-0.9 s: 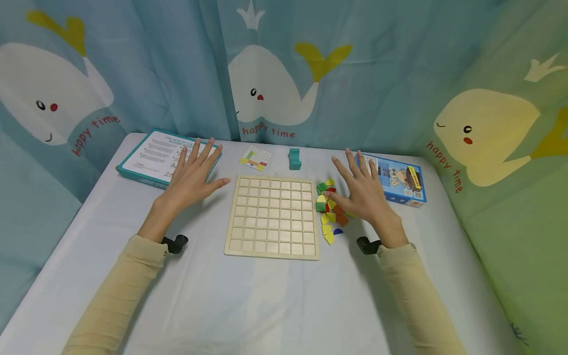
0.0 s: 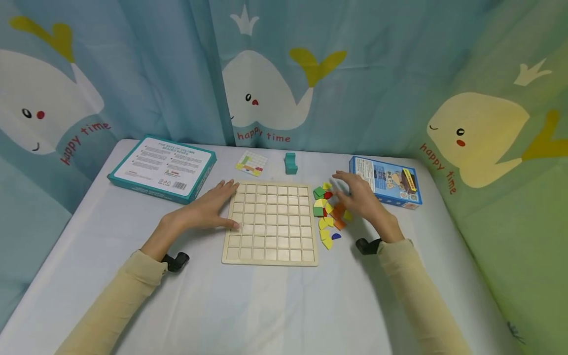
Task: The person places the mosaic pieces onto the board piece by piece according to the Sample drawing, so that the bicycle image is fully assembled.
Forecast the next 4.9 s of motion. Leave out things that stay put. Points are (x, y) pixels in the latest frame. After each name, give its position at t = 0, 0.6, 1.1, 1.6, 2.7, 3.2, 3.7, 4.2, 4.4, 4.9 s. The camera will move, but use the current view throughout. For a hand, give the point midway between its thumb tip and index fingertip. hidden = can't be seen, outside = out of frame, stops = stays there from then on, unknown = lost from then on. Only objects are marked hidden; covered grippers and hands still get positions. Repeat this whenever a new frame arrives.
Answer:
yellow mosaic piece: (326, 186) (326, 185) (326, 185) (322, 183) (296, 187) (285, 195) (274, 201) (265, 204) (262, 205) (259, 208)
right hand: (344, 184) (338, 184) (336, 187) (331, 185) (306, 188) (294, 195) (284, 202) (273, 206) (270, 206) (267, 206)

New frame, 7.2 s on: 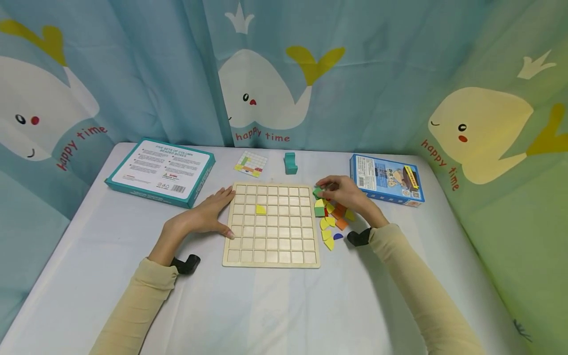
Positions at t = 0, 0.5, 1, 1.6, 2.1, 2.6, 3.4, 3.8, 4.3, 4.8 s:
green square mosaic piece: (318, 191) (317, 192) (311, 193) (285, 197) (270, 200) (259, 205) (249, 207) stops
right hand: (328, 191) (329, 190) (323, 188) (299, 194) (285, 200) (272, 205) (262, 209) (262, 209) (284, 205) (305, 208)

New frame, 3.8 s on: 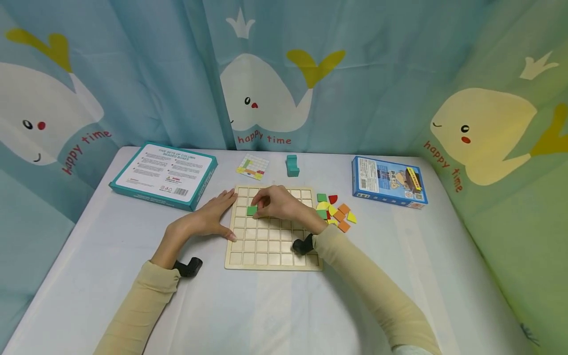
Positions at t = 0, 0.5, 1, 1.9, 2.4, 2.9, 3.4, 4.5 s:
green square mosaic piece: (321, 214) hidden hidden (321, 215) (321, 215) (323, 214) (309, 212) (267, 215)
right hand: (264, 212) (285, 207) (307, 210) (334, 215) (332, 217) (333, 216) (320, 215) (278, 218)

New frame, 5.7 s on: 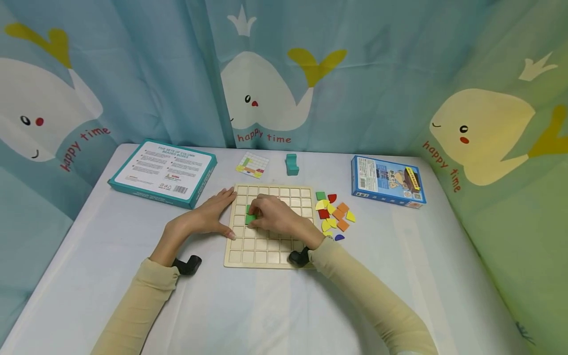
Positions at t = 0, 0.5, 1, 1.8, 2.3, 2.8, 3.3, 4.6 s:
green square mosaic piece: (320, 195) (320, 195) (320, 195) (320, 195) (320, 195) (320, 195) (320, 196) (293, 195)
right hand: (260, 222) (261, 221) (281, 212) (324, 197) (335, 193) (334, 196) (336, 195) (307, 192)

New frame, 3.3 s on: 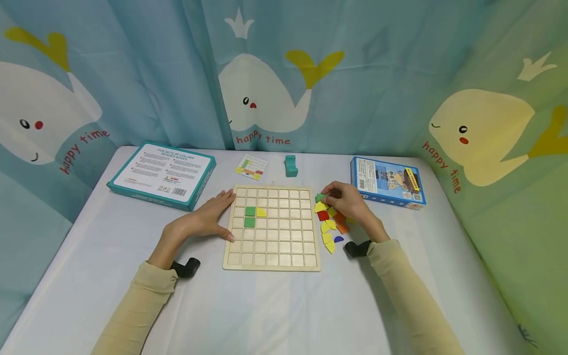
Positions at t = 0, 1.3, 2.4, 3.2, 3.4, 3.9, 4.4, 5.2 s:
green square mosaic piece: (319, 197) (292, 197) (259, 209) (249, 231) stops
right hand: (335, 197) (306, 193) (274, 209) (261, 232) (259, 234) (259, 235) (263, 234) (310, 218)

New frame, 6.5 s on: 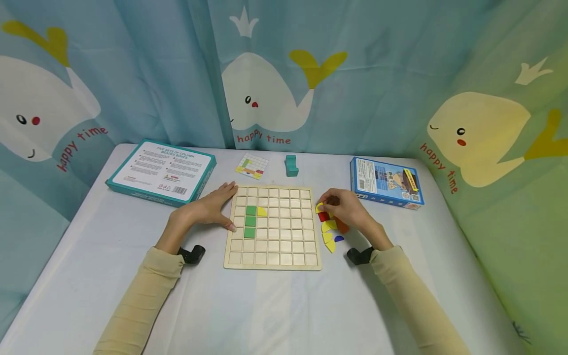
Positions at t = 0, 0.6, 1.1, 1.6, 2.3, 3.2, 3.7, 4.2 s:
yellow mosaic piece: (319, 208) (308, 212) (292, 218) (275, 222) (251, 231) (236, 245) stops
right hand: (331, 206) (322, 209) (304, 218) (287, 222) (265, 227) (248, 243) stops

